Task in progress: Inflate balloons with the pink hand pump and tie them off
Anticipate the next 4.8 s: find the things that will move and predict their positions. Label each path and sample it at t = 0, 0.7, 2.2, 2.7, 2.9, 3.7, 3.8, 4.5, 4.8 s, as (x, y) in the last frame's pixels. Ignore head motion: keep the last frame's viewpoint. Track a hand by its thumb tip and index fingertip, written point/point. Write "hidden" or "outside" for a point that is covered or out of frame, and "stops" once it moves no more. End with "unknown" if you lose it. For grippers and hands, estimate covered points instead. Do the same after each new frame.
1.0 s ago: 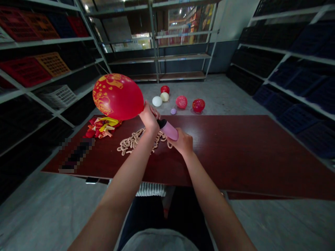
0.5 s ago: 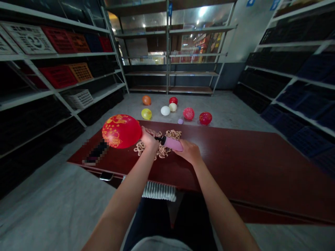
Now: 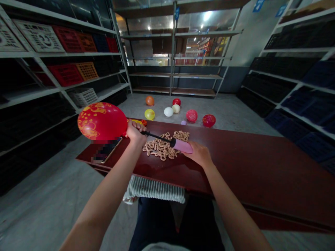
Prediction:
red balloon with gold print: (103, 122) (143, 85) (107, 128) (122, 94) (153, 93) (142, 121) (134, 125) (99, 118) (125, 91)
pink hand pump: (181, 146) (193, 137) (182, 145) (193, 138) (196, 136) (187, 141) (186, 142) (185, 143) (194, 137)
left hand: (133, 119)/(134, 127) (172, 95)/(176, 109) (135, 122)/(136, 130) (156, 95)/(159, 109) (177, 100)/(179, 113) (164, 118)/(169, 132) (158, 121)/(162, 133) (135, 113)/(138, 125) (159, 97)/(163, 110)
right hand: (184, 151)/(186, 144) (189, 144)/(194, 142) (187, 148)/(187, 142) (189, 143)/(194, 138) (190, 141)/(197, 137) (187, 146)/(189, 139) (186, 147)/(188, 141) (186, 146)/(188, 140) (190, 142)/(196, 138)

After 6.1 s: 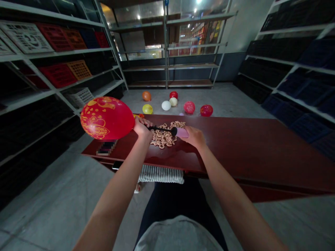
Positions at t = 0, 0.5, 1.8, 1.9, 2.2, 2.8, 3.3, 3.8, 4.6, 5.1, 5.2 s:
red balloon with gold print: (107, 119) (105, 105) (110, 122) (106, 121) (103, 109) (142, 107) (123, 111) (100, 110) (142, 105) (122, 111) (116, 111)
pink hand pump: (180, 132) (184, 130) (180, 134) (179, 134) (182, 131) (187, 128) (182, 131) (181, 132) (187, 127) (183, 130) (183, 131)
left hand: (139, 116)/(142, 124) (136, 104)/(140, 112) (141, 119)/(142, 125) (137, 119)/(138, 125) (136, 109)/(139, 118) (165, 108)/(170, 119) (154, 112)/(155, 119) (136, 109)/(138, 118) (168, 106)/(172, 117) (153, 112)/(155, 120) (148, 112)/(150, 120)
right hand: (181, 136)/(183, 130) (183, 133)/(187, 129) (180, 137)/(184, 133) (179, 137)/(184, 133) (182, 135)/(186, 131) (185, 132)/(189, 128) (182, 134)/(187, 130) (182, 135)/(186, 131) (186, 130)/(191, 127) (183, 134)/(187, 129) (183, 134)/(187, 129)

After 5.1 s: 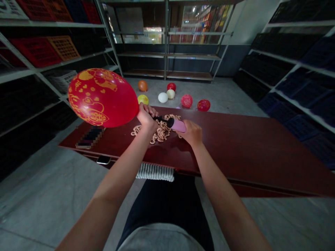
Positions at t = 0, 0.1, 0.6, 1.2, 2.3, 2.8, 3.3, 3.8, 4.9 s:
red balloon with gold print: (104, 98) (95, 97) (72, 88) (124, 91) (58, 92) (126, 96) (106, 105) (51, 104) (111, 99)
pink hand pump: (177, 125) (177, 126) (177, 126) (181, 122) (179, 126) (184, 123) (176, 126) stops
left hand: (144, 102)/(146, 112) (138, 102)/(140, 111) (124, 94)/(128, 105) (156, 95)/(161, 107) (120, 89)/(128, 104) (161, 96)/(168, 109) (144, 106)/(148, 115) (115, 99)/(119, 110) (149, 102)/(155, 115)

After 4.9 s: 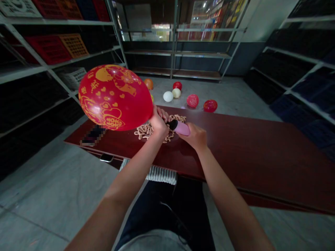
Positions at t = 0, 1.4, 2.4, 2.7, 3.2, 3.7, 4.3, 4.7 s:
red balloon with gold print: (116, 98) (130, 95) (70, 71) (140, 74) (121, 102) (73, 110) (98, 70) (130, 87)
pink hand pump: (180, 128) (184, 125) (186, 125) (190, 123) (180, 127) (178, 130) (186, 123) (188, 123)
left hand: (155, 102)/(159, 116) (161, 99)/(165, 112) (136, 75)/(145, 96) (168, 89)/(173, 106) (155, 106)/(157, 115) (120, 101)/(126, 112) (146, 81)/(153, 100) (167, 94)/(170, 109)
right hand: (178, 131)/(186, 127) (183, 128)/(189, 126) (185, 129)/(190, 124) (186, 127)/(193, 124) (182, 130)/(187, 127) (180, 133)/(185, 128) (185, 128)/(190, 125) (187, 126)/(193, 124)

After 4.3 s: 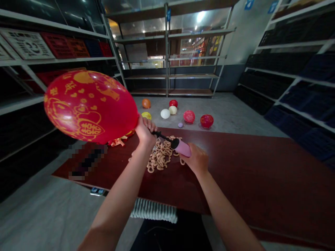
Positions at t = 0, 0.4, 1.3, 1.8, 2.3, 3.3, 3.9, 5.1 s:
red balloon with gold print: (91, 107) (123, 117) (58, 131) (93, 95) (125, 116) (37, 101) (135, 104) (66, 116)
pink hand pump: (181, 147) (184, 146) (172, 155) (184, 146) (181, 146) (177, 151) (187, 144) (179, 150)
left hand: (138, 110)/(146, 127) (159, 119)/(164, 134) (115, 124)/(115, 136) (147, 105)/(149, 120) (159, 119)/(162, 132) (117, 111)/(120, 128) (168, 119)/(169, 129) (115, 114)/(124, 127)
right hand: (181, 151)/(186, 147) (183, 148)/(189, 146) (176, 156)/(180, 152) (181, 149)/(187, 146) (181, 149)/(187, 147) (178, 154)/(182, 148) (184, 147)/(192, 145) (178, 152)/(184, 141)

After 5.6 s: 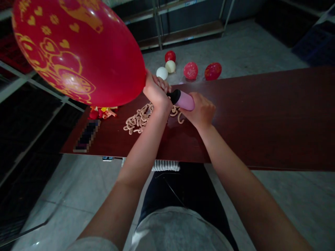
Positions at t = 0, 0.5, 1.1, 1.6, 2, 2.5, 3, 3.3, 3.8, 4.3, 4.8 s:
red balloon with gold print: (80, 52) (27, 66) outside (48, 43) (77, 53) (49, 101) outside outside (56, 74) outside outside
pink hand pump: (183, 100) (175, 106) (171, 111) (182, 101) (181, 102) (172, 111) (176, 108) (182, 101) (178, 103) (171, 111) (176, 108)
left hand: (145, 71)/(153, 83) (120, 78)/(129, 93) (72, 76)/(85, 97) (137, 54)/(149, 81) (144, 63)/(153, 87) (114, 90)/(120, 105) (71, 60)/(93, 90) (124, 47)/(139, 77) (136, 71)/(147, 91) (80, 85)/(96, 106) (70, 66)/(92, 88)
right hand: (180, 105)/(188, 96) (175, 111)/(180, 101) (177, 114)/(180, 107) (180, 107)/(186, 101) (180, 107)/(187, 103) (177, 114)/(181, 109) (179, 112)/(183, 105) (179, 107)/(187, 102) (179, 109)/(185, 102) (177, 115)/(180, 106) (179, 113)/(185, 104)

